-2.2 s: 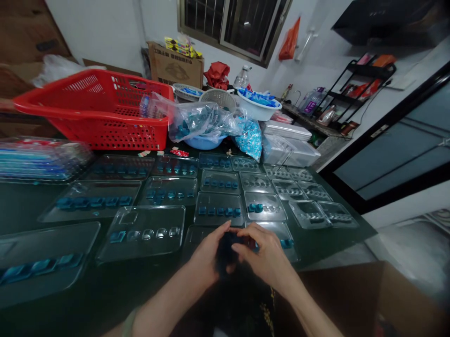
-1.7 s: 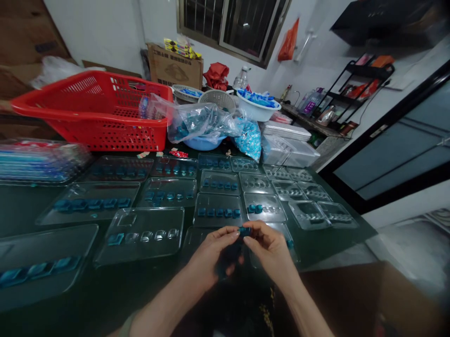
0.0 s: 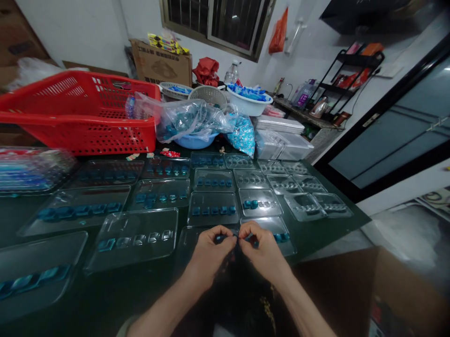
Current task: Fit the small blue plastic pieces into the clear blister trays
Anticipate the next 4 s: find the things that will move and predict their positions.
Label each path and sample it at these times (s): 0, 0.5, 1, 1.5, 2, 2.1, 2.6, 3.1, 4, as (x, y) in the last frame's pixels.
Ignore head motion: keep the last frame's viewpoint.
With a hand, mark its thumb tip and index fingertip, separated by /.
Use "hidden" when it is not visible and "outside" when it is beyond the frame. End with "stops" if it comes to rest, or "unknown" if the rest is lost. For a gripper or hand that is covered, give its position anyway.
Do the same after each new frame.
handful of blue plastic pieces: (225, 261) (225, 263) (226, 266) (227, 265) (224, 256) (224, 256) (223, 256) (221, 252) (224, 253)
small blue plastic piece: (238, 238) (240, 236) (245, 248) (245, 248) (266, 200) (264, 200) (261, 203) stops
left hand: (237, 234)/(236, 238) (241, 237)/(239, 240) (241, 241)/(244, 252) (241, 240)/(248, 250) (234, 233)/(241, 240) (234, 233)/(241, 240) (234, 233)/(241, 239) (221, 220)/(236, 229) (230, 227)/(241, 237)
right hand: (244, 240)/(241, 241) (245, 237)/(245, 239) (252, 244)/(253, 246) (248, 256)/(242, 245) (268, 201)/(266, 197) (266, 202)/(263, 198) (267, 202)/(260, 201) (267, 207)/(258, 193) (248, 230)/(242, 228)

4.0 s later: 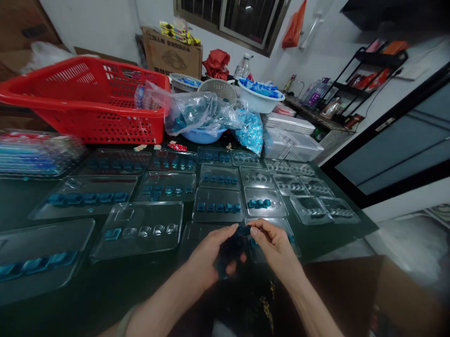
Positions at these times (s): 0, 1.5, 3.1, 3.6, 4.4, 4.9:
handful of blue plastic pieces: (229, 251) (233, 268) (210, 273) (182, 259) (138, 238) (178, 241)
small blue plastic piece: (245, 230) (263, 249) (227, 248) (206, 237) (169, 219) (177, 259)
left hand: (236, 226)/(246, 236) (247, 238)/(254, 248) (226, 252)/(229, 242) unknown
right hand: (254, 229)/(248, 227) (273, 247)/(267, 239) (234, 254)/(235, 253) unknown

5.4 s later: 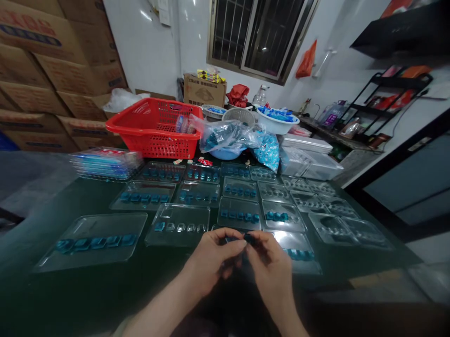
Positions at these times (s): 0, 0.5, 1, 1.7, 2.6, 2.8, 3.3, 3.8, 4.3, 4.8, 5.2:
handful of blue plastic pieces: (231, 257) (231, 258) hidden hidden (251, 251) (246, 242) (241, 240) (241, 239) (242, 244) (250, 256) (255, 259)
small blue plastic piece: (247, 239) (245, 244) (248, 244) (256, 252) (284, 242) (298, 213) (291, 216) stops
left hand: (244, 243)/(241, 239) (243, 241)/(243, 239) (247, 247)/(252, 242) (256, 253)/(262, 254) (270, 239)/(268, 245) (257, 226)/(260, 227) (252, 225)/(255, 225) (249, 223)/(253, 224) (251, 227)/(253, 228) (262, 238)/(262, 247) (267, 237)/(267, 253)
right hand: (249, 246)/(249, 236) (251, 247)/(248, 245) (255, 252)/(254, 248) (270, 260)/(270, 253) (288, 244)/(285, 239) (302, 216)/(300, 212) (295, 217)/(289, 213) (296, 219)/(287, 216) (284, 228)/(277, 216) (263, 250)/(265, 245) (271, 253)/(270, 245)

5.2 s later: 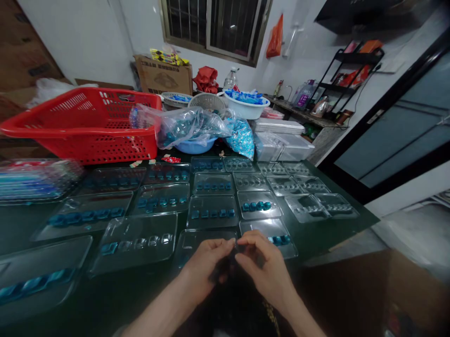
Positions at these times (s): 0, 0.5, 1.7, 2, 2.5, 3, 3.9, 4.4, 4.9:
handful of blue plastic pieces: (222, 268) (220, 253) (207, 245) (201, 245) (203, 265) (199, 263) (196, 262) (203, 242) (200, 233)
small blue plastic piece: (237, 246) (278, 203) (271, 207) stops
small blue plastic piece: hidden hidden (220, 239) (217, 239) (216, 240) (211, 240) (210, 242) (214, 224) (217, 214)
left hand: (235, 239)/(236, 257) (229, 228)/(235, 239) (206, 224)/(216, 225) (199, 224)/(210, 226) (216, 245)/(219, 242) (211, 241)/(212, 243) (209, 236)/(208, 246) (216, 219)/(213, 227) (210, 212)/(211, 215)
right hand: (240, 256)/(239, 247) (281, 205)/(281, 203) (229, 246)/(216, 232) (224, 241)/(217, 238) (222, 237)/(223, 230) (218, 239)/(217, 232) (219, 241)/(225, 251) (222, 229)/(217, 225) (224, 218)/(223, 214)

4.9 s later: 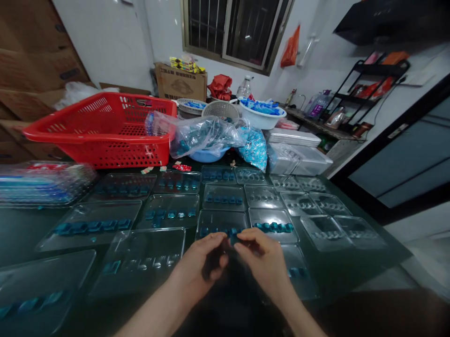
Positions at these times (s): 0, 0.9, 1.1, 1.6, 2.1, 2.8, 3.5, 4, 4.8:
handful of blue plastic pieces: (213, 260) (207, 252) (210, 247) (208, 246) (209, 262) (212, 270) (212, 266) stops
small blue plastic piece: (233, 240) (251, 196) stops
small blue plastic piece: hidden hidden hidden hidden (225, 239) (226, 256) (232, 255) (231, 255) (230, 252)
left hand: (224, 234)/(225, 238) (211, 226)/(221, 231) (208, 222)/(222, 227) (207, 224)/(217, 227) (224, 239)/(226, 246) (226, 246)/(227, 258) (230, 254)/(233, 258) (229, 252)/(225, 256) (228, 243)/(225, 251)
right hand: (240, 244)/(238, 239) (253, 196)/(251, 197) (252, 196)/(250, 196) (223, 250)/(218, 249) (233, 244)/(229, 239) (237, 257)/(238, 264) (239, 252)/(240, 256) (238, 253)/(240, 258) (234, 259)/(230, 255)

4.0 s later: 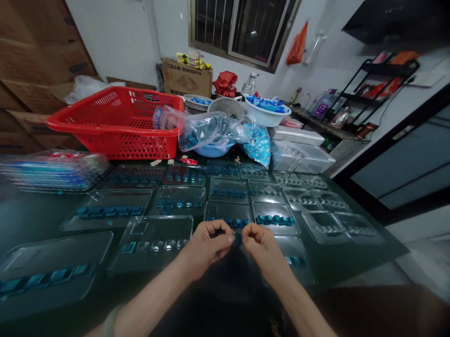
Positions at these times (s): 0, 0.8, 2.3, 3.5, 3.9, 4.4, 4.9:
small blue plastic piece: (238, 238) (236, 237) (260, 192) stops
small blue plastic piece: hidden hidden hidden (237, 231) (235, 230) (253, 219) (268, 191)
left hand: (236, 236)/(232, 239) (234, 230)/(231, 236) (220, 216)/(234, 223) (236, 232)/(235, 235) (231, 229)/(229, 238) (233, 228)/(240, 234) (227, 227)/(235, 223)
right hand: (243, 239)/(245, 243) (240, 244)/(236, 240) (232, 228)/(224, 226) (240, 231)/(242, 232) (246, 234)/(242, 227) (256, 219)/(254, 213) (267, 189)/(268, 188)

